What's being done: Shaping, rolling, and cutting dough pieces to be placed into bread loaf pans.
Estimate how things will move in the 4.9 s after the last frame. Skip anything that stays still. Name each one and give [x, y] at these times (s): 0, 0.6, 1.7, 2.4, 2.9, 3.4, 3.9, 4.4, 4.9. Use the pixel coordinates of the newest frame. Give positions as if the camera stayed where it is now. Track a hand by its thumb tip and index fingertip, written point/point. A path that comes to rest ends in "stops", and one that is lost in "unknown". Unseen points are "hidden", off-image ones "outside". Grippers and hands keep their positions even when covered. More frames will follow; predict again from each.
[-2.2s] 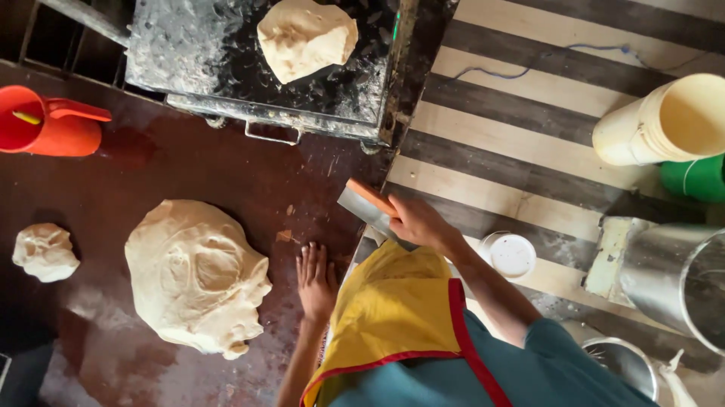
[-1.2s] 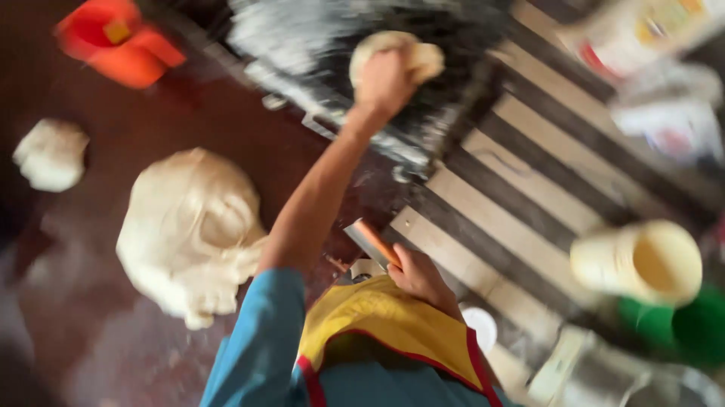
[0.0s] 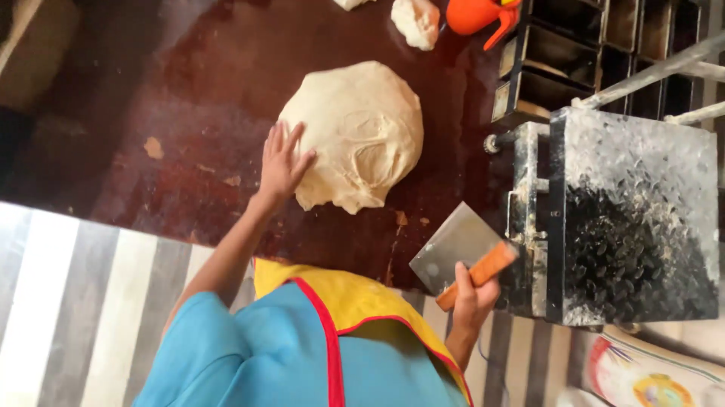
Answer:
metal dough scraper with wooden handle: [462, 256] [431, 247] [275, 138] [318, 244] [344, 251] [361, 279] [355, 292] [424, 314] [536, 159]
lumpy dough portion: hidden hidden [260, 177] [258, 179] [501, 206] [522, 185] [522, 185] [516, 167] [526, 175]
left hand: [319, 157]/[306, 126] [374, 169]/[383, 151] [228, 201]/[234, 182] [244, 197]/[264, 184] [499, 211]/[532, 188] [370, 123]/[398, 97] [379, 181]/[393, 175] [517, 211]/[538, 200] [494, 204]/[506, 203]
right hand: [461, 263]/[469, 261] [445, 250]/[464, 242] [285, 143]/[293, 138] [321, 248]/[336, 237] [338, 257]/[344, 249] [358, 289]/[359, 280] [354, 298]/[356, 287] [420, 326]/[427, 314] [541, 183]/[554, 170]

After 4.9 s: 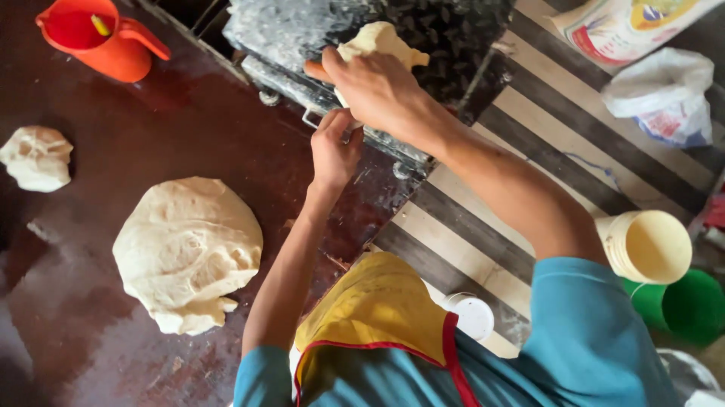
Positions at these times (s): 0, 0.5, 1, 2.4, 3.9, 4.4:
metal dough scraper with wooden handle: [323, 74] [277, 139] [370, 243] [411, 109] [383, 198] [389, 200]
lumpy dough portion: [379, 51] [369, 71] [369, 71] [375, 63] [415, 71] [360, 161]
small dough trimming: [343, 104] [267, 227] [219, 255] [210, 251] stops
left hand: [359, 127]/[361, 118] [257, 239]/[251, 224] [256, 264]/[248, 259] [403, 146]/[409, 137] [410, 122]/[397, 63] [354, 166]/[345, 139]
right hand: [350, 77]/[343, 58] [311, 137]/[287, 112] [375, 242]/[374, 227] [408, 96]/[414, 96] [381, 220]/[386, 196] [397, 202]/[404, 177]

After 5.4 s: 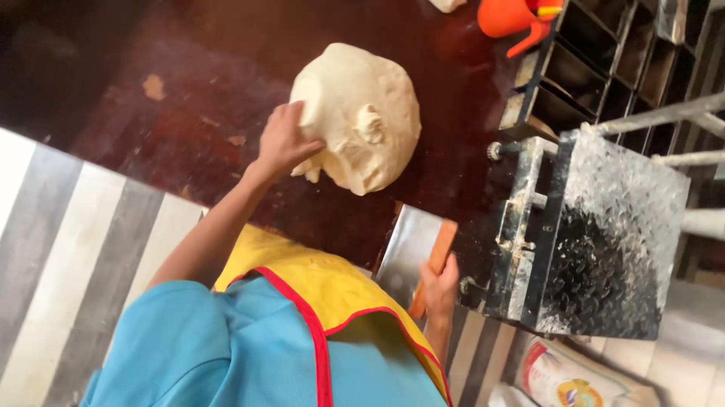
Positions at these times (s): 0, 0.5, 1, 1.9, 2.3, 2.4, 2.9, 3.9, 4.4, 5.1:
metal dough scraper with wooden handle: [416, 258] [304, 121] [321, 142] [334, 148] [339, 150] [322, 142] [321, 156] [388, 199] [388, 216] [399, 221]
lumpy dough portion: [481, 64] outside stops
elongated dough portion: hidden [299, 138] [320, 193] [308, 183] [303, 178] [300, 184] [275, 149] [358, 168] [585, 125] [562, 187]
left hand: [321, 144]/[302, 103] [300, 150]/[292, 139] [312, 205]/[313, 184] unknown
right hand: [422, 262]/[431, 257] [315, 141]/[323, 125] [319, 139]/[332, 121] unknown

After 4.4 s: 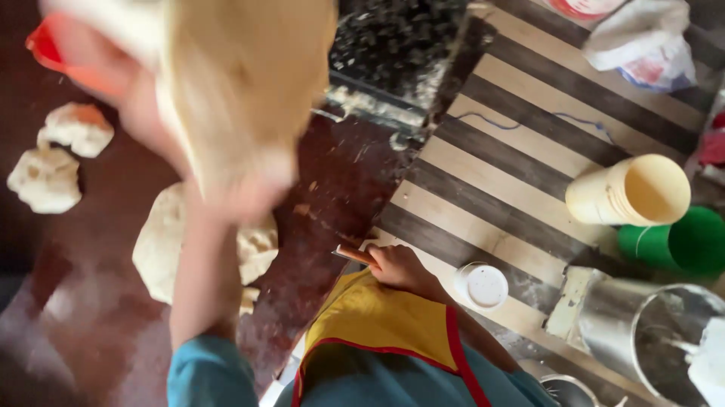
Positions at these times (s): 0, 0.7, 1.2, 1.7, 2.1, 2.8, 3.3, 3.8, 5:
metal dough scraper with wooden handle: [357, 256] [368, 244] [370, 242] [368, 242] [356, 223] [324, 230] [360, 229] [348, 237] [340, 250]
elongated dough portion: [244, 85] [386, 56] stops
small pinch of dough: hidden hidden hidden [261, 266] [315, 221] [305, 298] [104, 325] [128, 308] hidden
left hand: [312, 141]/[298, 110] [213, 239]/[186, 220] [218, 293]/[203, 283] [248, 277]/[239, 262] [313, 229]/[304, 213] [304, 305]/[309, 301] [110, 310]/[105, 315] [128, 308]/[118, 300] [403, 45]/[395, 4]
right hand: [373, 266]/[372, 256] [386, 252]/[384, 246] [388, 247]/[384, 238] [385, 249]/[384, 236] [370, 231]/[374, 214] [327, 226]/[326, 212] [353, 220]/[358, 205] [341, 229]/[349, 214] [336, 246]/[334, 228]

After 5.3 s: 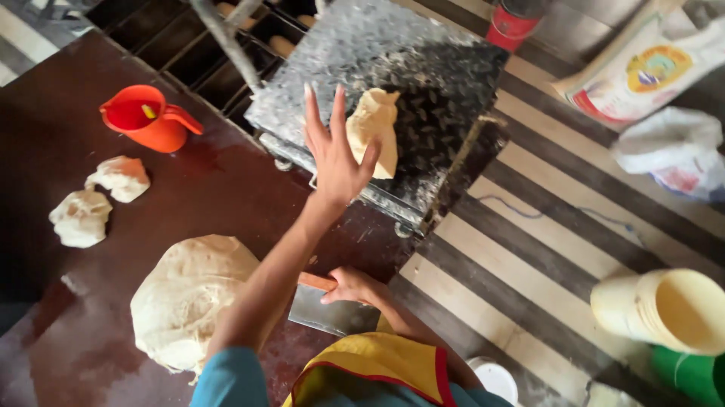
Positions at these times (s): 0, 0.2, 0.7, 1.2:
metal dough scraper with wooden handle: [328, 305] [329, 303] [306, 322] [314, 318]
left hand: [373, 142]/[342, 93] [333, 204]/[305, 173] [317, 274]/[308, 244] [289, 279]/[292, 269]
right hand: [324, 303]/[328, 287] [323, 299]/[332, 283] [329, 331]/[331, 314] [333, 327]/[334, 312]

